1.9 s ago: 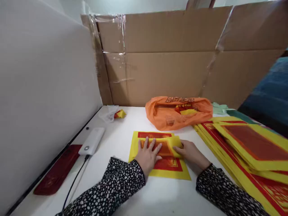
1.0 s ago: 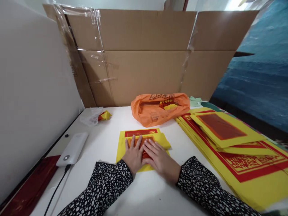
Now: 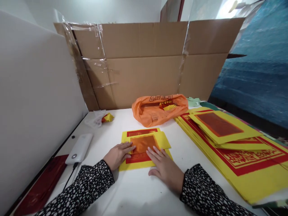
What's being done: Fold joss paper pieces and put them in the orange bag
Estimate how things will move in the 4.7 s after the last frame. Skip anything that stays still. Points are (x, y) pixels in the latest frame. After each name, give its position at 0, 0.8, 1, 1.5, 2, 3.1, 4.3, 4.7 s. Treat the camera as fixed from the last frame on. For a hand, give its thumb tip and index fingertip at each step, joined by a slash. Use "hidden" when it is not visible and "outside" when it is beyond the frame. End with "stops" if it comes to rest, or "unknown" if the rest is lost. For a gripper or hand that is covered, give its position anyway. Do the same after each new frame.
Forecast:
yellow joss paper with plain orange foil: (146, 143) (150, 142) (150, 141) (151, 141) (150, 142) (151, 142) (149, 139) (149, 142)
left hand: (130, 154)/(135, 147) (130, 146)/(130, 143) (131, 145)/(134, 143) (140, 156)/(143, 149) (149, 170)/(149, 150) (132, 150)/(139, 147) (142, 152)/(143, 144) (142, 152)/(145, 143)
right hand: (147, 174)/(145, 153) (145, 148)/(147, 153) (146, 147)/(144, 145) (146, 148)/(142, 148) (150, 150)/(147, 145) (155, 151)/(151, 148) (159, 142)/(155, 135) (156, 141)/(154, 131)

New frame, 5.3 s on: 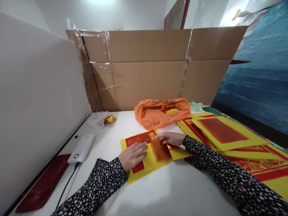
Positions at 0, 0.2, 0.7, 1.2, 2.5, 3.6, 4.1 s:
yellow joss paper with plain orange foil: (162, 151) (160, 152) (164, 151) (163, 150) (162, 150) (154, 153) (153, 150)
left hand: (143, 155)/(147, 155) (143, 157)/(145, 158) (143, 151)/(145, 148) (145, 156)/(146, 152) (161, 187)/(161, 161) (151, 162)/(152, 157) (147, 150)/(149, 147)

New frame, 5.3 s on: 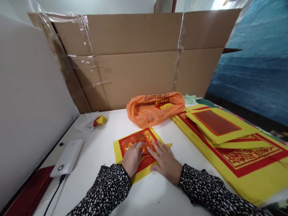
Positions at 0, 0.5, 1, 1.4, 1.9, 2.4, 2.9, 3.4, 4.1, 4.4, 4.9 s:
yellow joss paper with plain orange foil: (148, 151) (148, 150) (149, 146) (143, 151) (142, 146) (142, 145) (143, 144) (142, 144) (141, 143) stops
left hand: (141, 151)/(145, 145) (144, 154)/(148, 146) (151, 143)/(150, 139) (141, 146)/(140, 143) (141, 159)/(145, 156) (142, 148)/(139, 152) (141, 148)/(140, 150) (140, 148)/(140, 150) (137, 148)/(137, 135) (135, 146)/(136, 135) (139, 148)/(132, 133)
right hand: (149, 169)/(147, 148) (154, 182)/(150, 154) (154, 173)/(150, 149) (149, 163)/(142, 162) (147, 159)/(144, 161) (148, 159)/(142, 152) (143, 181)/(140, 159) (141, 177)/(139, 158) (145, 151)/(143, 137) (143, 153)/(142, 136) (141, 149)/(146, 131)

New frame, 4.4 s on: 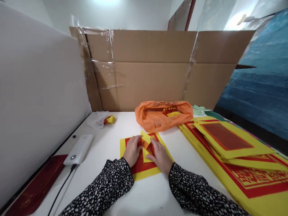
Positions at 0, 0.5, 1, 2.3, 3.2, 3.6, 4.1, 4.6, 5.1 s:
yellow joss paper with plain orange foil: (146, 146) (147, 145) (144, 140) (151, 150) (147, 152) (145, 149) (148, 149) (146, 149) (145, 149)
left hand: (140, 147)/(143, 137) (145, 149)/(139, 134) (143, 140)/(143, 143) (143, 146)/(149, 141) (145, 150)/(147, 148) (145, 150)/(142, 152) (145, 149)/(141, 152) (145, 151)/(140, 152) (141, 150)/(144, 137)
right hand: (148, 155)/(148, 139) (147, 150)/(153, 134) (146, 149)/(148, 145) (154, 149)/(150, 134) (151, 153)/(148, 151) (148, 168)/(142, 158) (144, 176)/(143, 159) (145, 174)/(143, 158) (146, 177)/(143, 161)

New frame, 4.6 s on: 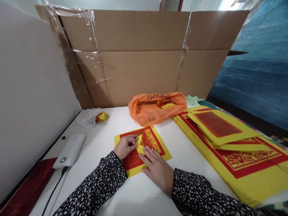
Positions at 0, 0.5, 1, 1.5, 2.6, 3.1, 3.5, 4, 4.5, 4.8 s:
yellow joss paper with plain orange foil: (140, 145) (139, 144) (140, 141) (140, 141) (151, 107) (155, 105) (158, 104) (163, 106) stops
yellow joss paper with red and gold print: (142, 148) (142, 148) (142, 148) (142, 148) (142, 148) (142, 148) (141, 149) (138, 147) stops
left hand: (140, 146)/(135, 148) (136, 146)/(138, 133) (136, 138)/(136, 132) (134, 134)/(136, 134) (132, 135)/(132, 134) (131, 138)/(133, 137) (138, 146)/(138, 137) (129, 138)/(129, 129) (125, 132)/(126, 125) (116, 137)/(120, 129)
right hand: (141, 169)/(139, 154) (142, 172)/(139, 157) (144, 149)/(142, 141) (147, 141)/(151, 146) (152, 106)/(153, 105) unknown

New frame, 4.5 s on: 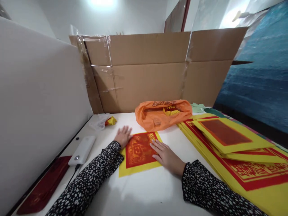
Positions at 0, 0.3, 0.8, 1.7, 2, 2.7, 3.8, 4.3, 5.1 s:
yellow joss paper with red and gold print: (142, 149) (142, 150) (141, 148) (153, 156) (151, 156) (153, 148) (148, 160) (148, 158) (148, 156)
left hand: (131, 136)/(133, 129) (124, 140)/(127, 132) (127, 153)/(127, 141) (123, 136)/(121, 128) (131, 144)/(130, 134) (135, 142)/(131, 130) (138, 186)/(142, 174) (143, 182)/(146, 181) (144, 179)/(144, 175)
right hand: (153, 156)/(149, 144) (155, 154)/(152, 143) (157, 140)/(155, 135) (167, 145)/(167, 132) (165, 144)/(166, 132) (168, 136)/(168, 135) (166, 191)/(160, 172) (162, 187)/(159, 173) (160, 172)/(162, 179)

